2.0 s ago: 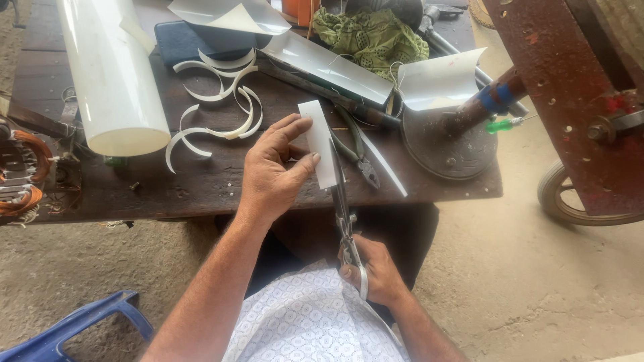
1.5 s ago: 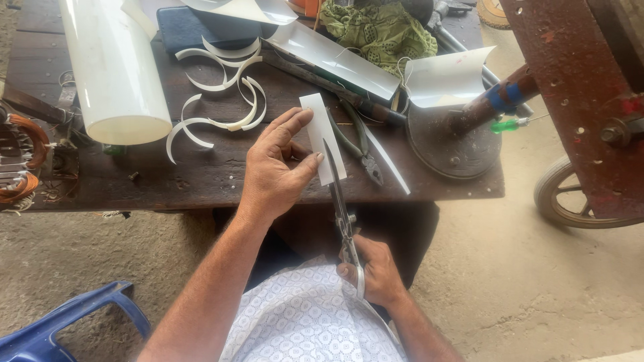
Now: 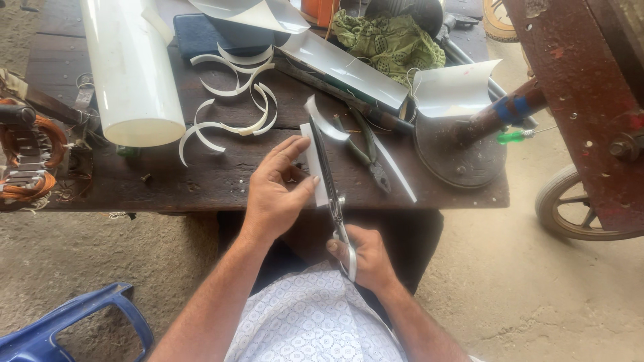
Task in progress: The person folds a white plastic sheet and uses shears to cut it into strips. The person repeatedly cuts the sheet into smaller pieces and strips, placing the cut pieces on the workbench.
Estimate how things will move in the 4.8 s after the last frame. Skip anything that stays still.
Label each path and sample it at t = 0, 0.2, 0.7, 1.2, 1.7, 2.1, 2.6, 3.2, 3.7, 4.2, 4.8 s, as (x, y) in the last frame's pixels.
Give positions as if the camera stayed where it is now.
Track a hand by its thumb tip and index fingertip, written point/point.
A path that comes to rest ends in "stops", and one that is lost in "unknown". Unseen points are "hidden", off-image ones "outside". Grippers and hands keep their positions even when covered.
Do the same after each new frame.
metal shears: (335, 206) (363, 198) (406, 170) (404, 169) (410, 171) (416, 171) (415, 172) (419, 171) (424, 169) (377, 128) (377, 128)
white plastic strip: (314, 164) (282, 148) (271, 154) (270, 144) (298, 133) (322, 124) (312, 125) (294, 115) (276, 106) stops
wide curved white plastic sheet: (454, 90) (454, 90) (454, 90) (454, 90) (454, 90) (454, 90) (454, 90) (454, 90) (454, 90) (446, 86) (481, 91)
left hand: (313, 180)/(305, 140) (284, 166)/(275, 129) (275, 160)/(253, 122) (275, 153)/(261, 121) (289, 126)/(298, 99) (318, 138)/(308, 96) (312, 138)/(302, 98) (273, 136)/(276, 115) (260, 158)/(256, 144) (318, 113)/(325, 89) (365, 94)/(380, 96)
right hand: (331, 245)/(336, 257) (355, 239)/(352, 249) (401, 201)/(422, 211) (397, 200)/(420, 210) (395, 199)/(417, 209) (394, 204)/(418, 213) (395, 202)/(417, 211) (398, 203)/(420, 211) (414, 200)/(433, 195) (436, 114)/(431, 114) (469, 136)/(458, 136)

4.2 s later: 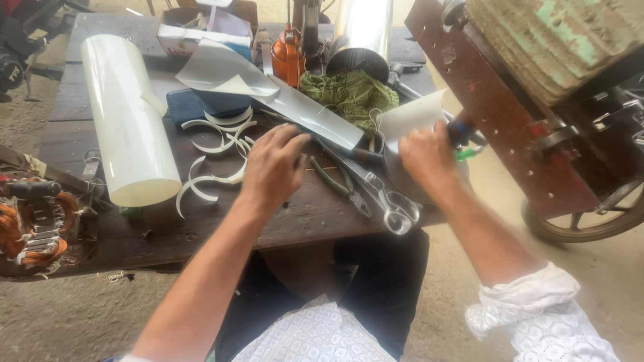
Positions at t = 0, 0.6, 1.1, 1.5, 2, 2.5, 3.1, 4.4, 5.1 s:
white plastic strip: (248, 149) (248, 149) (248, 149) (248, 149) (291, 175) (331, 206) (311, 206) (323, 188) (292, 187)
long curved white plastic sheet: (310, 114) (321, 111) (360, 207) (389, 197) (360, 191) (351, 182) (349, 189) (372, 169) (333, 175)
wide curved white plastic sheet: (413, 121) (439, 122) (414, 131) stops
curled white plastic strip: (191, 182) (191, 182) (191, 182) (191, 182) (191, 182) (191, 182) (191, 182) (191, 182) (206, 184)
left hand: (304, 154)/(308, 134) (344, 134)/(358, 135) (345, 227)/(365, 232) (285, 181)/(279, 163) (285, 200)/(283, 180) (319, 226)/(317, 220) (318, 215)/(315, 205) (203, 207)/(190, 201) (200, 195)/(196, 202)
right hand: (409, 145)/(405, 145) (438, 160)/(428, 162) (371, 223)/(358, 199) (393, 205)/(393, 197) (376, 189)/(375, 181) (362, 191)/(358, 183) (347, 197)/(339, 189) (349, 181)/(353, 177) (317, 191)/(315, 193)

